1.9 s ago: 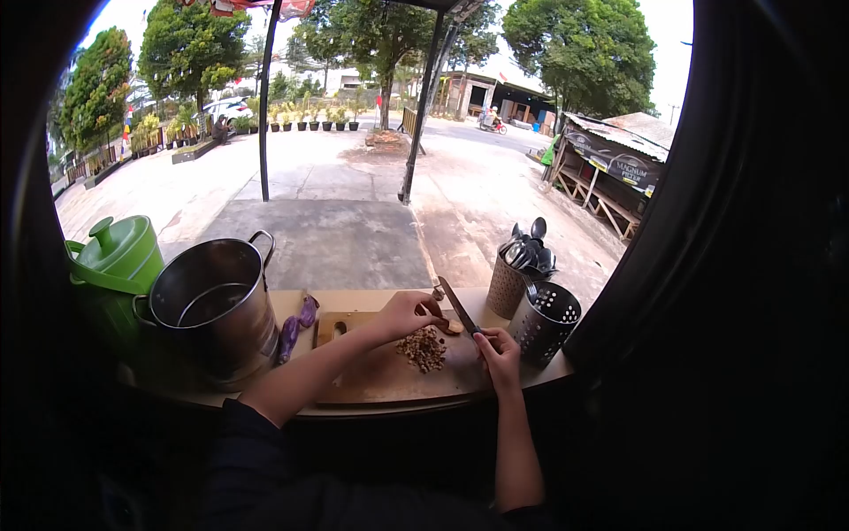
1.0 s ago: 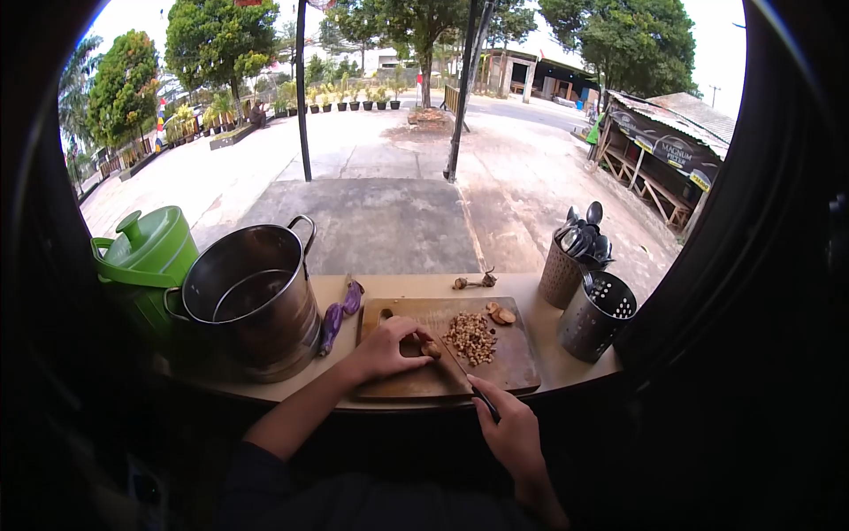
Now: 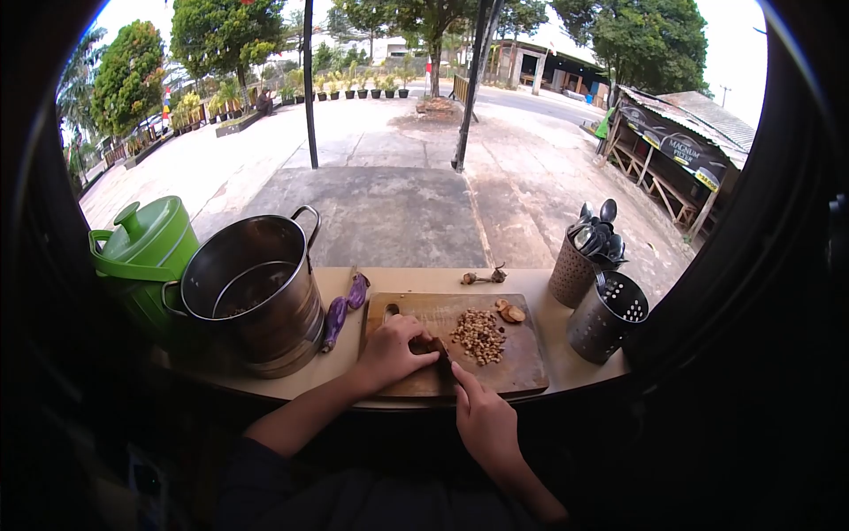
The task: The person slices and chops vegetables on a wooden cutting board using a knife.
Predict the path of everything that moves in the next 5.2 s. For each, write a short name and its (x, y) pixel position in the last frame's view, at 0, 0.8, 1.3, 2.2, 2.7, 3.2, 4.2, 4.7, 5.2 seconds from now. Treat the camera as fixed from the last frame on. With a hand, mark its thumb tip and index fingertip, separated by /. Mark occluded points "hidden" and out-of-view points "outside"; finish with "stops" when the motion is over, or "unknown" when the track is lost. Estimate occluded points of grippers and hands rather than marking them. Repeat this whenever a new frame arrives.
black-handled kitchen knife: (450, 374) (469, 387) (457, 377) (453, 381) (452, 377) (439, 348) (451, 371) (456, 382) (436, 348)
right hand: (459, 393)/(457, 368) (482, 422)/(481, 398) (464, 399)/(463, 375) (462, 407)/(461, 381) (460, 404)/(458, 378) (450, 373)/(449, 355) (456, 399)/(457, 373) (463, 411)/(461, 386) (444, 374)/(443, 354)

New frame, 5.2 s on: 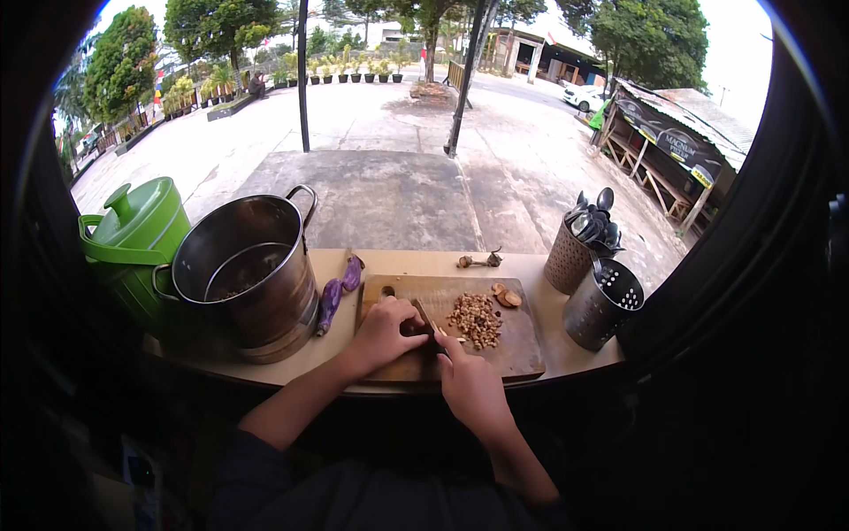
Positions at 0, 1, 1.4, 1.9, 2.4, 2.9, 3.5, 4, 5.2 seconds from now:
black-handled kitchen knife: (434, 332) (440, 345) (448, 366) (439, 349) (439, 344) (435, 343) (448, 360) (434, 349) (447, 353)
right hand: (442, 358)/(440, 338) (446, 383)/(445, 355) (455, 396)/(453, 368) (445, 371)/(442, 346) (447, 370)/(446, 348) (442, 372)/(440, 347) (457, 392)/(456, 361) (439, 378)/(438, 350) (452, 379)/(451, 351)

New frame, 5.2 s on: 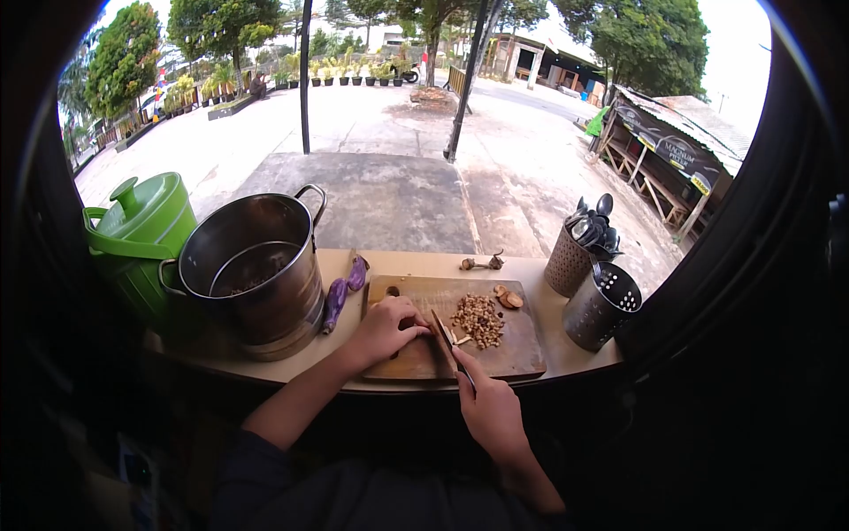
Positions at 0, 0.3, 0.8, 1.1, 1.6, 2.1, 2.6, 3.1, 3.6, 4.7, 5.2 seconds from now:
black-handled kitchen knife: (452, 352) (448, 356) (437, 341) (429, 324) (451, 363) (463, 369) (459, 379) (468, 380) (437, 381) (414, 370) (407, 354)
brown root vegetable slice: (427, 327) (424, 325) (425, 326) (421, 326) (424, 327) (425, 326) (425, 327) (422, 337) (403, 351) (403, 360) (402, 361)
left hand: (425, 333)/(420, 326) (422, 332)/(416, 325) (420, 332)/(415, 327) (420, 332)/(414, 327) (425, 334)/(416, 328) (428, 335)/(416, 328) (428, 336)/(424, 323) (422, 350)/(410, 331) (405, 356)/(398, 350) (403, 363)/(398, 357) (402, 362)/(394, 356)
right hand: (457, 377)/(456, 350) (456, 385)/(455, 356) (441, 370)/(444, 345) (436, 348)/(437, 324) (462, 389)/(462, 363) (476, 389)/(472, 365) (472, 412)/(469, 381) (475, 412)/(478, 382) (443, 412)/(442, 379) (427, 401)/(422, 372) (420, 380)/(416, 353)

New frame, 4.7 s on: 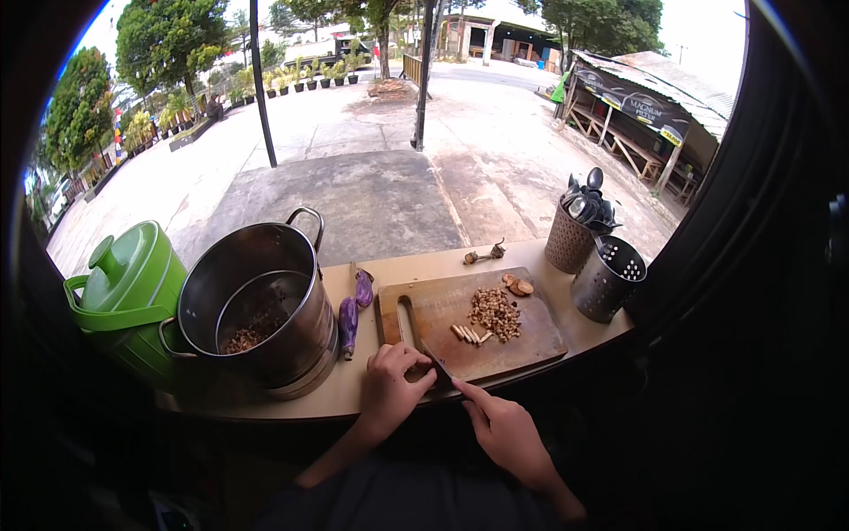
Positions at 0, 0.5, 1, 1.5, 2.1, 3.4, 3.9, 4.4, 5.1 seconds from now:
black-handled kitchen knife: (448, 378) (436, 364) (441, 352) (441, 364) (430, 353) (438, 363) (427, 354) (436, 360) (429, 355)
right hand: (467, 406)/(457, 379) (454, 387)/(444, 361) (456, 375)/(449, 348) (458, 392)/(451, 366) (447, 377)/(439, 349) (453, 389)/(446, 361) (440, 376)/(433, 349) (452, 387)/(445, 360) (441, 378)/(436, 351)

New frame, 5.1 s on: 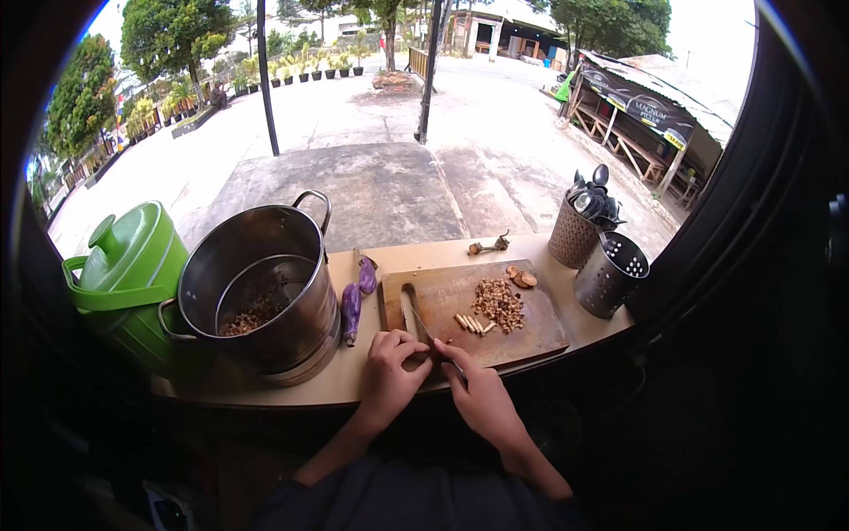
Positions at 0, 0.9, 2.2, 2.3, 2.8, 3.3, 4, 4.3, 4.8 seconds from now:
black-handled kitchen knife: (432, 342) (464, 347) (502, 362) (510, 362) (512, 367) (508, 369) (507, 373) (506, 373) (480, 385)
brown root vegetable slice: (432, 357) (447, 344) (470, 322) (470, 322) (469, 323) (465, 319) (453, 315) stops
left hand: (428, 359)/(423, 351) (440, 345)/(447, 334) (449, 313)/(456, 303) (461, 319)/(464, 309) (458, 329)/(456, 317) (461, 331)/(462, 320) (452, 327)/(451, 311) stops
right hand: (445, 366)/(440, 339) (469, 371)/(475, 346) (511, 375)/(525, 362) (522, 374)/(535, 363) (520, 384)/(531, 372) (517, 387)/(526, 374) (516, 391)/(526, 379) (515, 394)/(525, 380) (496, 404)/(503, 383)

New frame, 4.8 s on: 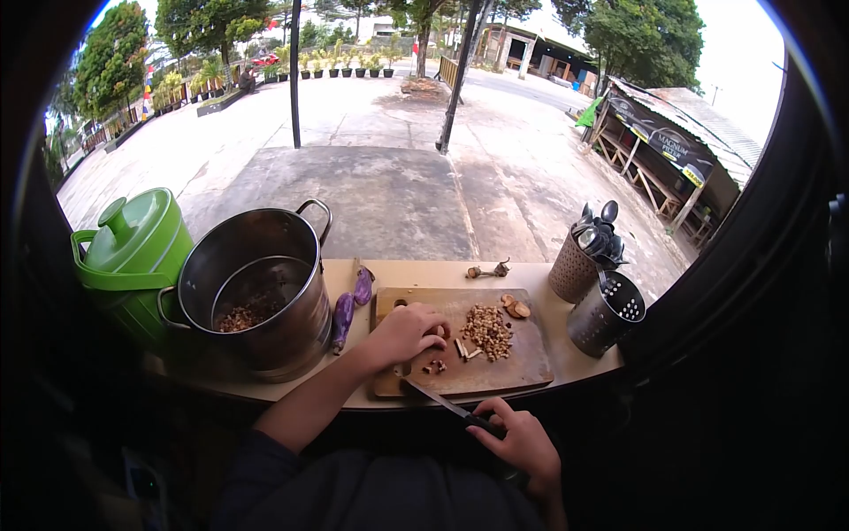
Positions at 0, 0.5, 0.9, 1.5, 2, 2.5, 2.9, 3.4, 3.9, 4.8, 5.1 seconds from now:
black-handled kitchen knife: (456, 409) (478, 392) (482, 390) (478, 386) (474, 387) (466, 383) (459, 373) (458, 372) (458, 372) (460, 371) (460, 382)
brown root vegetable slice: (439, 333) (431, 335) (435, 337) (430, 337) (428, 336) (427, 335) (427, 333) (428, 332) (429, 338) (432, 347) (428, 348)
left hand: (443, 345)/(443, 332) (431, 344)/(435, 323) (431, 347)/(440, 329) (427, 349)/(431, 334) (431, 343)/(428, 331) (430, 342)/(424, 334) (429, 341)/(423, 333) (430, 342)/(424, 334) (433, 345)/(425, 337) (434, 354)/(426, 344) (433, 354)/(425, 345)
right hand: (469, 430)/(480, 410) (484, 408)/(496, 393) (490, 403)/(502, 392) (484, 400)/(495, 393) (478, 399)/(490, 387) (470, 399)/(472, 376) (464, 386)/(461, 367) (465, 384)/(462, 367) (462, 386)/(461, 369) (464, 384)/(463, 362) (468, 400)/(465, 378)

